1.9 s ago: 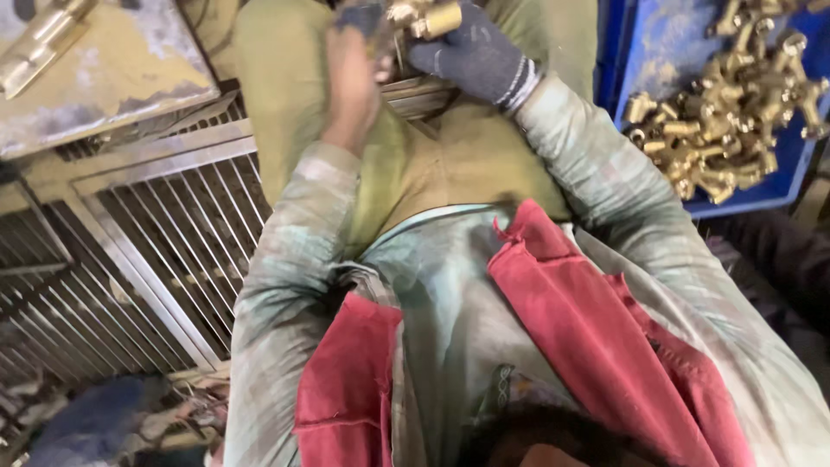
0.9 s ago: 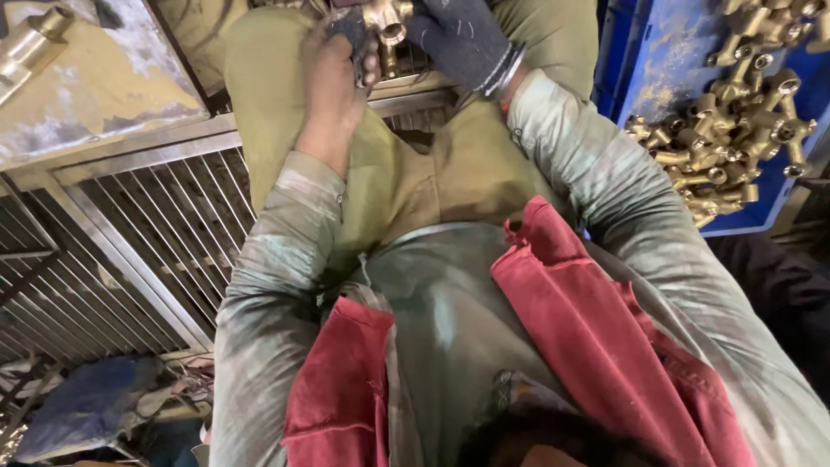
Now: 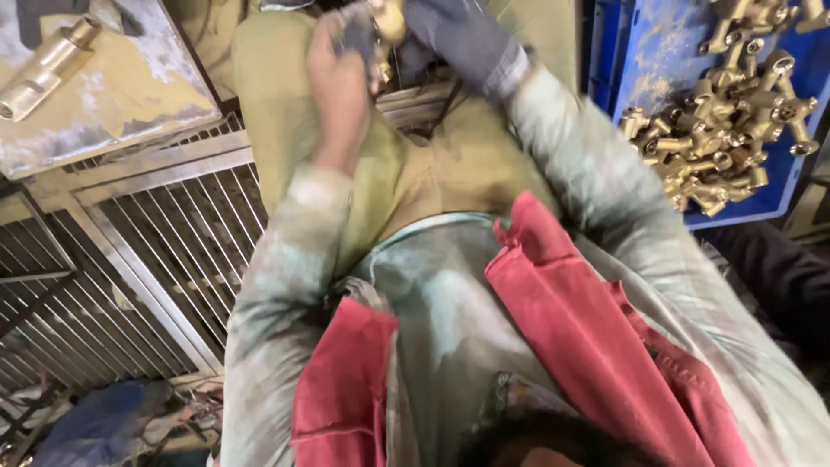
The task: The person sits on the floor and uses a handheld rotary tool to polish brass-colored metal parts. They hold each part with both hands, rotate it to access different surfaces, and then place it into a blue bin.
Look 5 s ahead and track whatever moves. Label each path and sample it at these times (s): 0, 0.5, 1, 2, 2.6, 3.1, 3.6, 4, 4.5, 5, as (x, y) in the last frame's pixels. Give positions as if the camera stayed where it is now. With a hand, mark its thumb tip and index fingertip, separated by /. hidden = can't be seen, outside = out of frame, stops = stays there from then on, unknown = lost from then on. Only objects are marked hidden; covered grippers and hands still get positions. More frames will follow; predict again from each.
brass cross-shaped faucet body: (386, 21) (430, 50) (412, 8) (423, 1) outside (435, 68) (415, 13) (417, 12) (428, 7) outside
left hand: (361, 41)/(365, 25) (347, 59)/(354, 28) (342, 54)/outside (339, 44)/(339, 1) (339, 11)/(348, 11) (361, 46)/(365, 21) (347, 53)/outside (348, 32)/outside (346, 40)/outside (350, 23)/outside
right hand: (411, 24)/(398, 11) (460, 55)/(467, 10) (440, 14)/(436, 13) unknown

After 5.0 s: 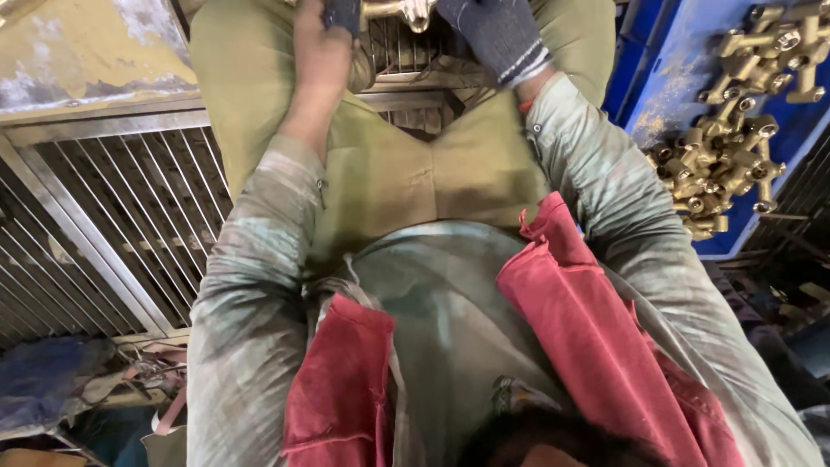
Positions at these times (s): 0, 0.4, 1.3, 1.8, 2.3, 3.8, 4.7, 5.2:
brass cross-shaped faucet body: (414, 9) (425, 19) (423, 86) (432, 35) (420, 27) (397, 52) (378, 28) (406, 37)
left hand: (342, 25)/outside (326, 7)/outside (338, 57)/(356, 56) (405, 96)/(409, 67) (411, 94)/(418, 72) (330, 15)/(334, 1) (320, 17)/(323, 7) (356, 61)/(340, 11)

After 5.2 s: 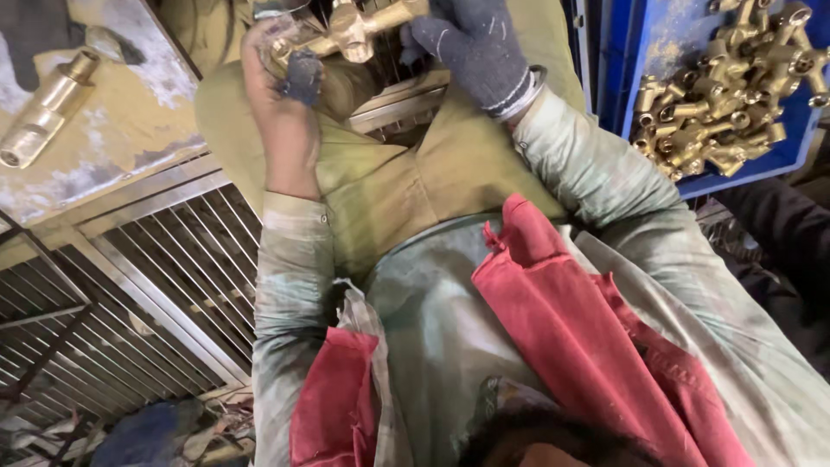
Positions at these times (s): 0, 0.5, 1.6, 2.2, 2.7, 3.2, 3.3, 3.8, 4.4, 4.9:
brass cross-shaped faucet body: (349, 32) (346, 37) (347, 18) (364, 42) (382, 54) (387, 31) (392, 27) (404, 33) (388, 29) (427, 80)
left hand: (313, 69)/(282, 25) (291, 52)/(292, 35) (294, 37)/(291, 12) (352, 111)/(301, 60) (361, 111)/(336, 70) (340, 59)/(333, 40) (341, 60)/(324, 27) (324, 74)/(315, 42) (319, 30)/(323, 31) (358, 56)/(351, 24)
right hand: (422, 28)/(415, 14) (407, 4)/(411, 34) (395, 18)/(403, 26) unknown

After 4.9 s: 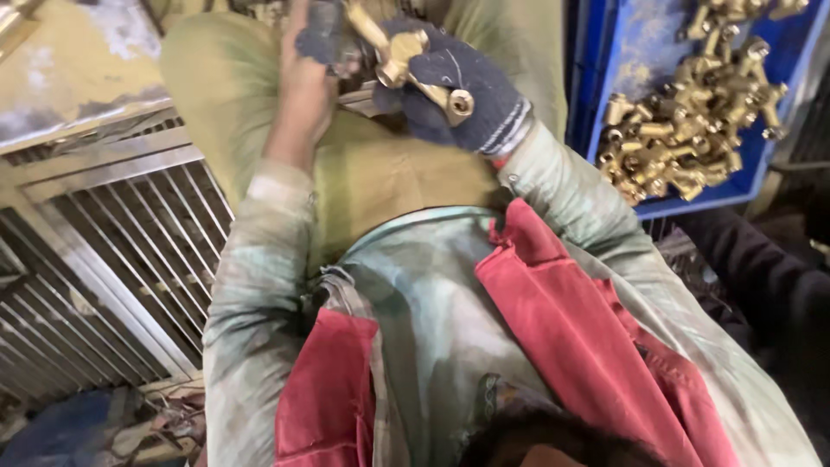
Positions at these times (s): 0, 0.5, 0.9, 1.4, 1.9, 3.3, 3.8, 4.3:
brass cross-shaped faucet body: (401, 57) (359, 23) (360, 41) (347, 30) (349, 8) (365, 24) (354, 20) (365, 12)
left hand: (332, 25)/outside (300, 7)/outside (319, 25)/(323, 16) (292, 32)/(293, 21) (300, 40)/outside (356, 88)/(325, 39) (324, 53)/(309, 28) (304, 29)/(303, 15)
right hand: (402, 96)/(390, 71) (412, 63)/(413, 2) (389, 79)/(400, 37) (402, 27)/(400, 26) (412, 9)/(409, 11) unknown

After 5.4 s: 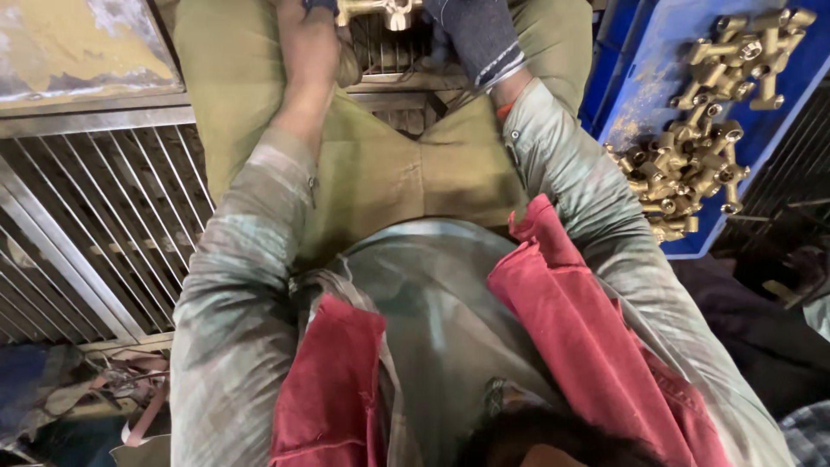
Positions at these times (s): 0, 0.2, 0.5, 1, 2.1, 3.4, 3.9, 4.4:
brass cross-shaped faucet body: (396, 9) (394, 17) (432, 59) (466, 64) (382, 29) outside outside outside
brass cross-shaped faucet body: hidden hidden hidden hidden hidden hidden (611, 119) (646, 93)
left hand: (324, 7)/(331, 1) outside/(327, 3) (401, 111)/(370, 72) (386, 95)/(391, 45) (348, 32)/(352, 7) (71, 19)/(68, 3) outside/(192, 4) outside
right hand: (431, 19)/(432, 21) (431, 13)/(430, 28) (439, 86)/(444, 39) (454, 92)/(465, 39) (394, 26)/(397, 25) unknown

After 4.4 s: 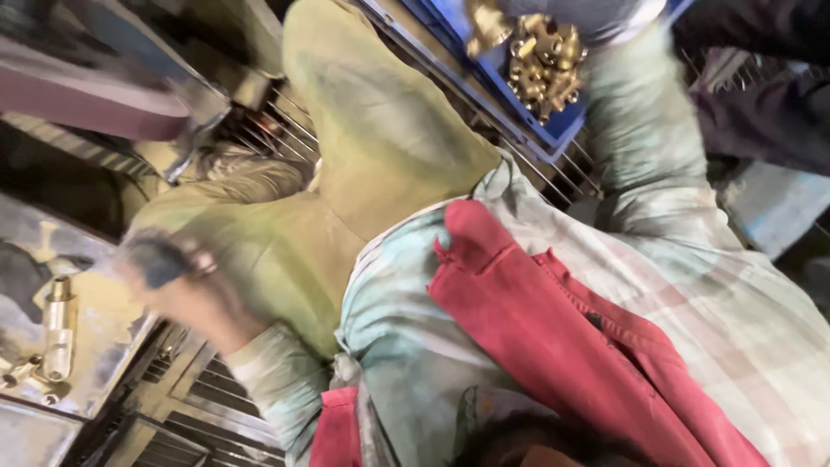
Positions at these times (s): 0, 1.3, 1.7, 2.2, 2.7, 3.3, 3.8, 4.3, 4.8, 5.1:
brass cross-shaped faucet body: (489, 26) (235, 208) (239, 202) (248, 183) (250, 175) (283, 204) (286, 224) (253, 194) (251, 180) (244, 184)
left hand: (136, 247)/(151, 237) (203, 230)/(216, 216) (214, 238)/(202, 225) (219, 229)/(196, 225) (218, 192)/(229, 185) (273, 248)/(282, 230) (279, 246)/(256, 226) (238, 225)/(227, 208) (246, 210)/(233, 194) (244, 208)/(227, 193)
right hand: (448, 30)/(437, 13) (248, 187)/(257, 196) (243, 173)/(256, 190) (268, 132)/(272, 154) (267, 159)/(273, 161) (303, 233)/(260, 209) (302, 223)/(277, 211) (269, 186)/(260, 175) (277, 184)/(278, 183) (266, 183)/(253, 177)

